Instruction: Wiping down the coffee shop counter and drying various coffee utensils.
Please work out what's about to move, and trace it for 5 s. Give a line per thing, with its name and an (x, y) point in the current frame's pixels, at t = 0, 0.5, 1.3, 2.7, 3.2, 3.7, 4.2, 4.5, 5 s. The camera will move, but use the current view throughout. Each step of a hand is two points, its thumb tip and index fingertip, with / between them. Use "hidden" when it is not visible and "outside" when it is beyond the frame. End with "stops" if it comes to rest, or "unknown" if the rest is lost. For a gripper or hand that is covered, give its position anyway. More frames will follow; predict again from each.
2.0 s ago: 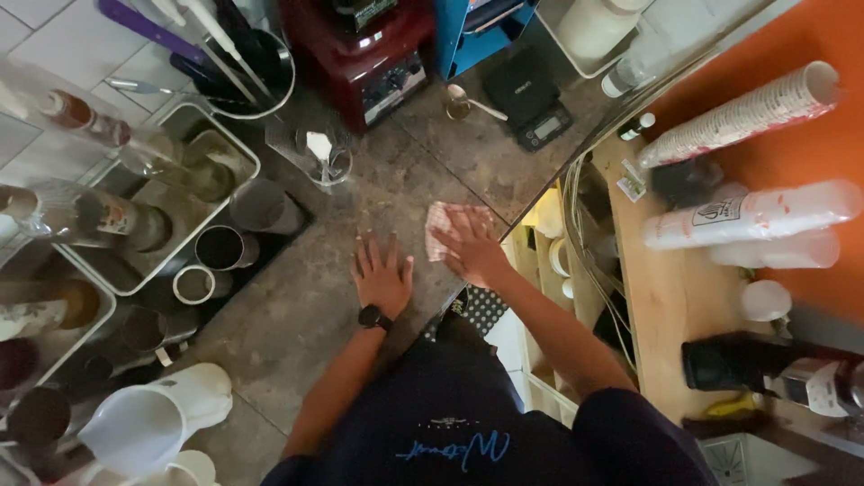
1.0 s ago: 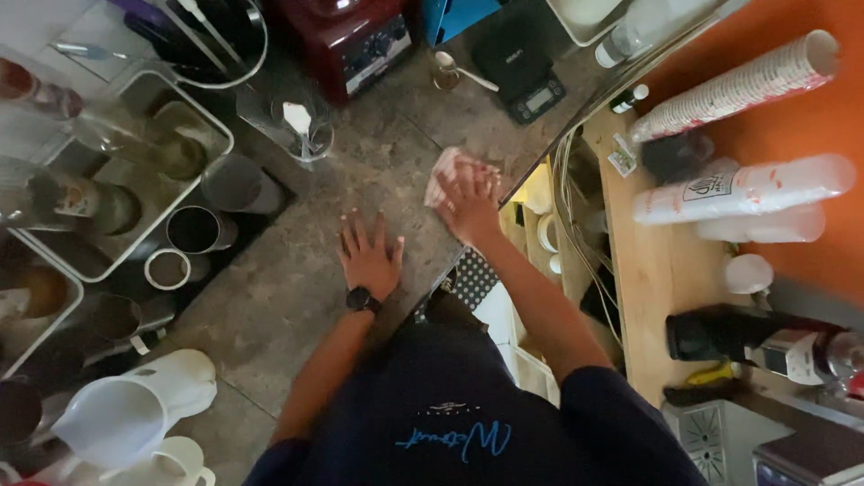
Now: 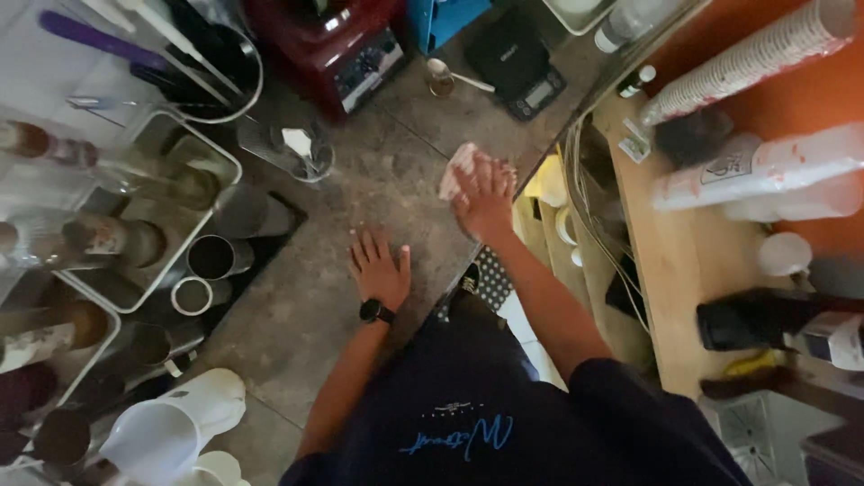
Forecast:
red and white checked cloth: (475, 175) (466, 203) (485, 160) (454, 206) (461, 222) (445, 244) (442, 264) (456, 250) (459, 295)
clear cup with grater and cutlery: (306, 154) (306, 154) (306, 154) (306, 154) (327, 192) (400, 241) (404, 234) (415, 251) (412, 254)
left hand: (408, 247)/(381, 231) (407, 246)/(383, 223) (414, 246)/(385, 226) (361, 224)/(308, 206) (362, 202)/(307, 184) (427, 269)/(398, 229) (428, 263)/(397, 227) (452, 276)/(411, 233) (435, 285)/(403, 236)
right hand: (453, 198)/(452, 170) (449, 227)/(442, 196) (460, 181)/(462, 149) (438, 222)/(431, 196) (447, 237)/(440, 216) (452, 231)/(430, 232) (436, 280)/(446, 245) (467, 248)/(466, 224) (466, 269)/(449, 263)

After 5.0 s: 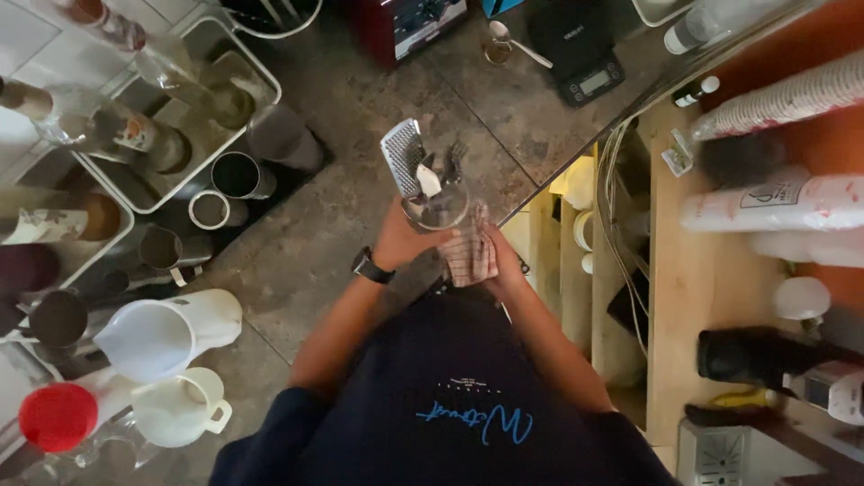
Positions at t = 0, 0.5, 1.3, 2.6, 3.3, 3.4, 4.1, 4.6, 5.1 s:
red and white checked cloth: (470, 251) (484, 195) (484, 195) (456, 200) (439, 218) (472, 183) (389, 123) (362, 119) (499, 160)
clear cup with grater and cutlery: (433, 196) (430, 201) (429, 212) (400, 197) (350, 198) (351, 201) (336, 225) (345, 206) (334, 206)
left hand: (449, 234)/(426, 179) (450, 232)/(413, 192) (455, 233)/(416, 201) (426, 232)/(383, 179) (385, 226)/(342, 177) (384, 227)/(345, 180) (368, 249)/(336, 211) (374, 233)/(348, 200) (370, 222)/(331, 191)
right hand: (482, 226)/(466, 218) (437, 246)/(440, 231) (441, 220)/(462, 199) (440, 221)/(430, 185) (431, 237)/(422, 206) (457, 204)/(455, 175) (367, 140)/(358, 110) (346, 146)/(329, 119) (475, 172)/(470, 141)

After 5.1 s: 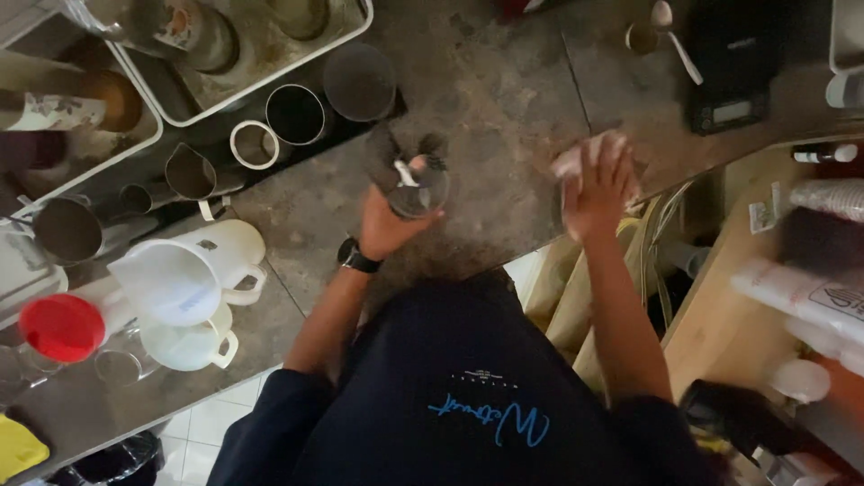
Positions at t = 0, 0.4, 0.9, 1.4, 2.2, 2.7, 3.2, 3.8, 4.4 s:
red and white checked cloth: (595, 170) (489, 194) (536, 164) (582, 156) (473, 125) (450, 43) (499, 200) (581, 179) (574, 195)
clear cup with grater and cutlery: (413, 182) (374, 184) (366, 192) (357, 192) (350, 189) (344, 180) (343, 179) (355, 182) (355, 182)
left hand: (444, 208)/(412, 159) (411, 207)/(358, 166) (407, 214)/(354, 185) (396, 212)/(341, 173) (385, 194)/(323, 169) (381, 199)/(325, 163) (382, 190)/(319, 161) (382, 237)/(334, 214) (389, 246)/(340, 221)
right hand: (564, 173)/(575, 139) (467, 211)/(460, 181) (501, 187)/(521, 155) (541, 154)/(561, 121) (444, 150)/(440, 111) (415, 58)/(415, 16) (471, 218)/(466, 186) (546, 184)/(550, 156) (537, 198)/(548, 167)

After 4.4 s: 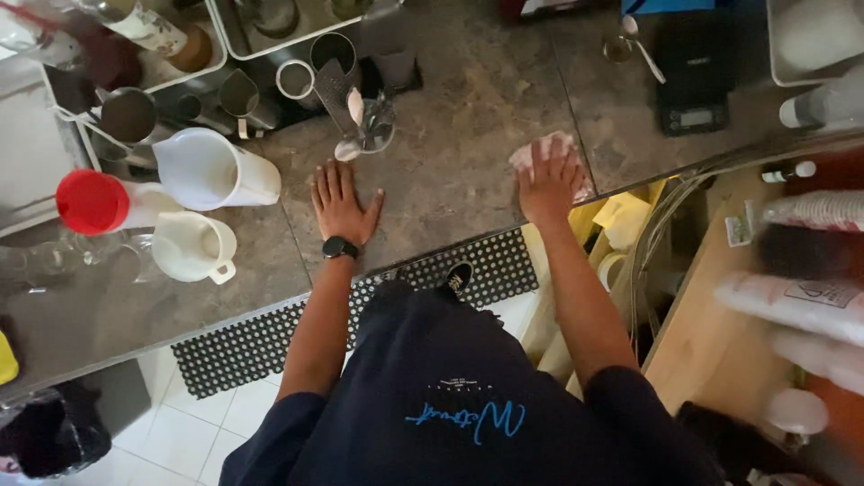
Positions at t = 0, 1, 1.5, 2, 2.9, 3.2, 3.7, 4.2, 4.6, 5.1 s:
red and white checked cloth: (549, 166) (426, 200) (431, 193) (503, 171) (509, 170) (505, 161) (460, 193) (404, 199) (427, 200) (417, 209)
clear cup with grater and cutlery: (365, 123) (365, 123) (365, 123) (370, 124) (494, 43) (465, 45) stops
left hand: (384, 193)/(346, 162) (368, 196)/(336, 159) (376, 203)/(344, 163) (395, 161)/(347, 116) (492, 68)/(474, 29) (470, 109)/(442, 82) (382, 224)/(377, 220) (345, 230)/(340, 223) (334, 253)/(321, 215) (322, 253)/(314, 219)
right hand: (518, 172)/(529, 142) (403, 220)/(402, 190) (405, 210)/(405, 179) (467, 174)/(480, 145) (475, 177)/(485, 148) (475, 166)/(485, 137) (435, 204)/(437, 174) (382, 211)/(381, 181) (401, 198)/(414, 170) (389, 208)/(404, 181)

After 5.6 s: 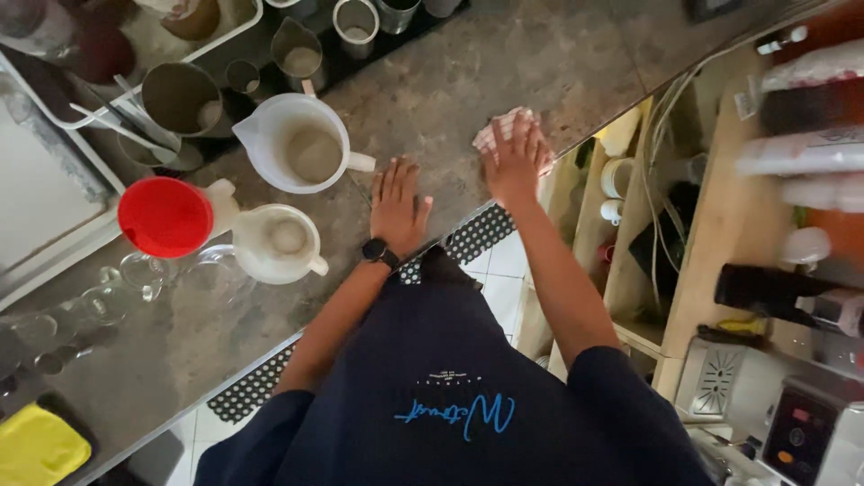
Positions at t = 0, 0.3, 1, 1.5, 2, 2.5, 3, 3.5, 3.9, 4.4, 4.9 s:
red and white checked cloth: (514, 142) (473, 177) (536, 116) (489, 99) (448, 105) (544, 88) (598, 72) (598, 102) (579, 114) (603, 104) (629, 94)
left hand: (431, 195)/(418, 164) (436, 193)/(421, 165) (445, 191)/(424, 165) (447, 194)/(431, 164) (554, 213)/(557, 196) (587, 205)/(587, 197) (617, 207)/(611, 207) (479, 165)/(466, 141) (490, 166)/(469, 130) stops
right hand: (483, 155)/(490, 124) (451, 198)/(446, 168) (509, 123)/(511, 93) (471, 116)/(471, 85) (431, 131)/(435, 102) (509, 92)/(529, 58) (572, 77)/(586, 53) (575, 116)/(581, 85) (552, 132)/(556, 100) (571, 118)/(585, 85) (596, 94)/(612, 69)

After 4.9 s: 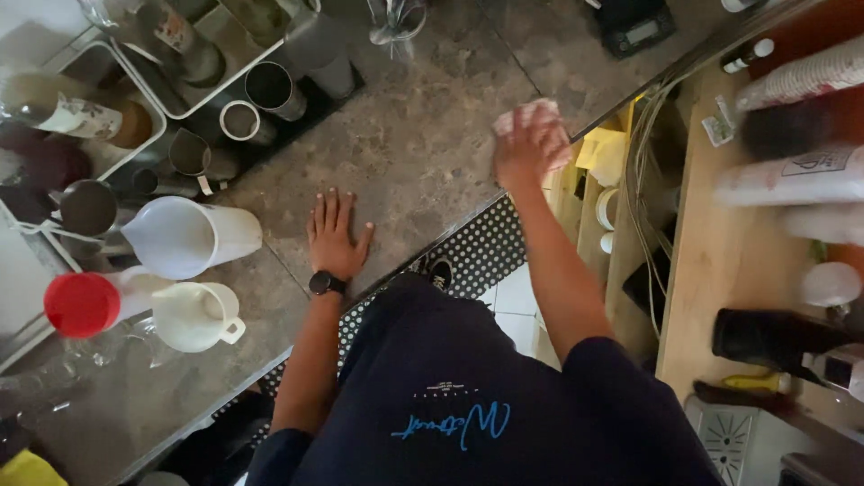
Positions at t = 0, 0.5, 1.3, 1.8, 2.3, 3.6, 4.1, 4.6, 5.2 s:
red and white checked cloth: (533, 135) (518, 142) (485, 160) (493, 159) (488, 160) (429, 195) (425, 179) (433, 191) (453, 214)
steel shaker cup with dark interior: (274, 89) (274, 89) (274, 89) (274, 89) hidden (394, 173) (409, 207) (420, 226) (423, 212)
left hand: (372, 224)/(350, 192) (369, 223)/(349, 190) (347, 110)/(301, 58) (311, 108)/(279, 43) (333, 94)/(281, 16) (413, 196)/(384, 148) (433, 244)/(408, 177) (437, 252)/(419, 194) (440, 237)/(417, 173)
right hand: (497, 138)/(512, 111) (491, 154)/(497, 126) (457, 167)/(465, 136) (460, 169)/(473, 138) (458, 168)/(470, 138) (436, 178)/(426, 180) (428, 219)/(435, 193) (451, 211)/(443, 199) (471, 207)/(446, 211)

